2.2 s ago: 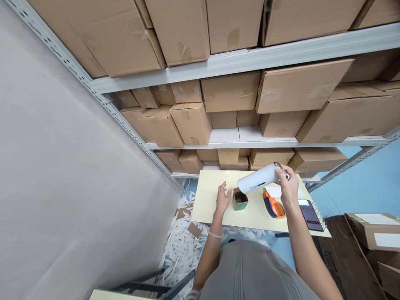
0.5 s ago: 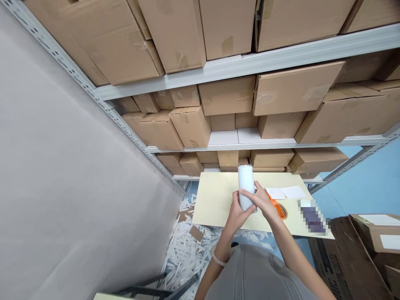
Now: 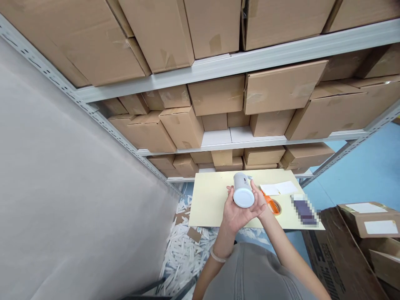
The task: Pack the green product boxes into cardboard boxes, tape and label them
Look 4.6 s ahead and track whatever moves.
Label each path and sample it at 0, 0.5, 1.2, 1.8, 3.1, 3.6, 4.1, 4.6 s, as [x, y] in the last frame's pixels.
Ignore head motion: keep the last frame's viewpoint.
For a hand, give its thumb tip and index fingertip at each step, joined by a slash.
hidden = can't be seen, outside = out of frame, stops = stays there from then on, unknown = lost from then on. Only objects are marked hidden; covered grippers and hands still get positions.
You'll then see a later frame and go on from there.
white tumbler bottle: [242, 190] [248, 191] [244, 197] [237, 201] [241, 191] [238, 194] [234, 196] [235, 195]
left hand: [233, 187]/[247, 186] [229, 192]/[252, 200] unknown

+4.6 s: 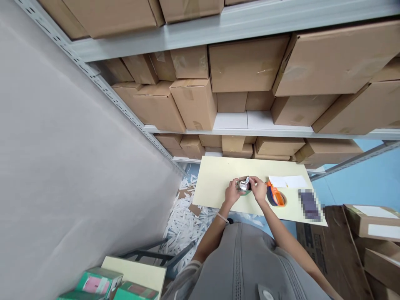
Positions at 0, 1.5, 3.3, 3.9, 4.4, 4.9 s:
green product box: [243, 190] [244, 188] [219, 169] [207, 163] stops
left hand: [245, 195]/[239, 181] [243, 192]/[241, 179] [213, 159]/[216, 161] unknown

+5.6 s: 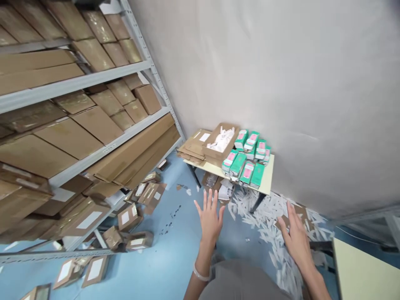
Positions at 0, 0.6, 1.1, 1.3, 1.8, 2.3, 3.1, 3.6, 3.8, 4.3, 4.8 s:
brown cardboard box with white labels: [199, 141] [199, 141] [199, 141] [199, 141] [199, 141] [199, 139] [203, 129] [198, 140] [201, 146] [223, 180] [250, 249]
left hand: [220, 206]/[217, 191] [178, 169]/[175, 160] [176, 146]/[173, 141] [178, 143]/[177, 139] [183, 143]/[183, 141] [184, 138]/[183, 139] [181, 127]/[183, 130] unknown
right hand: [280, 220]/[288, 204] [212, 168]/[220, 159] [195, 138]/[199, 132] [189, 138]/[193, 133] [191, 148]/[196, 146] [189, 149]/[194, 143] [194, 125]/[197, 129] [199, 133]/[203, 138] [201, 141]/[207, 145] [221, 191]/[228, 196] outside

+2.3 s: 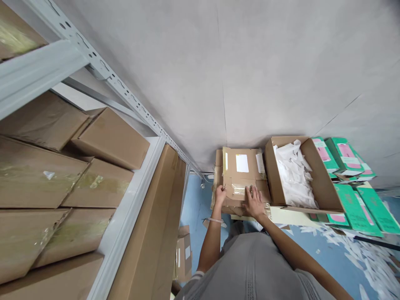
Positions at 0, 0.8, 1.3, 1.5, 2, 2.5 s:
brown cardboard box with white labels: [244, 173] [281, 171] [288, 201] [310, 217] outside outside
left hand: [228, 187]/[227, 188] [226, 177]/[227, 178] unknown
right hand: [246, 203]/[247, 187] [305, 192]/[298, 189] [351, 223]/[337, 214] outside/[382, 245] unknown

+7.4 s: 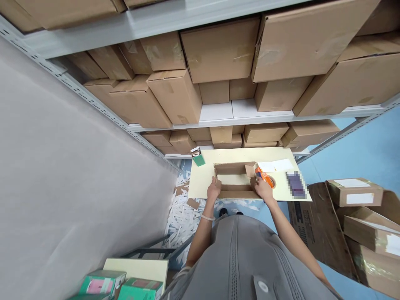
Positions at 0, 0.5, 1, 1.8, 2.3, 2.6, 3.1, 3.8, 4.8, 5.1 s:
left hand: [219, 191]/[213, 177] [218, 190]/[212, 178] [216, 187]/[215, 178] [218, 186]/[216, 181] [213, 184]/[211, 179] [213, 184]/[206, 172] [217, 182]/[214, 167] [222, 186]/[220, 176] [232, 187]/[228, 175] [232, 186]/[228, 175]
right hand: [257, 184]/[256, 180] [253, 181]/[251, 180] [243, 184]/[251, 170] [250, 182]/[247, 182] [246, 176]/[249, 176] [246, 177]/[249, 171] [246, 177]/[256, 168] [246, 178]/[247, 170] [261, 185]/[263, 182] [260, 182]/[261, 183]

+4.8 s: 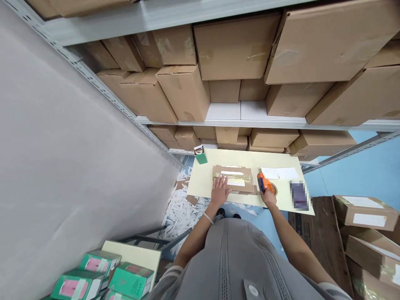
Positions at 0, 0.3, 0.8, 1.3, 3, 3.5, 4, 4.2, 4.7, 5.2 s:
orange and blue tape dispenser: [266, 184] [266, 183] [268, 182] [248, 179] [238, 177] [232, 177] stops
left hand: [231, 189]/[228, 177] [231, 189]/[228, 177] [230, 189]/[228, 176] [230, 190]/[228, 177] [221, 173]/[219, 177] [214, 173]/[211, 176] [216, 175]/[215, 178] [215, 180]/[213, 183] [225, 186]/[221, 170] [225, 192]/[224, 169]
right hand: [261, 191]/[264, 189] [260, 188]/[262, 189] [268, 190]/[266, 189] [253, 169]/[264, 180] [241, 168]/[252, 176] [236, 167]/[246, 176] [232, 167]/[242, 177] stops

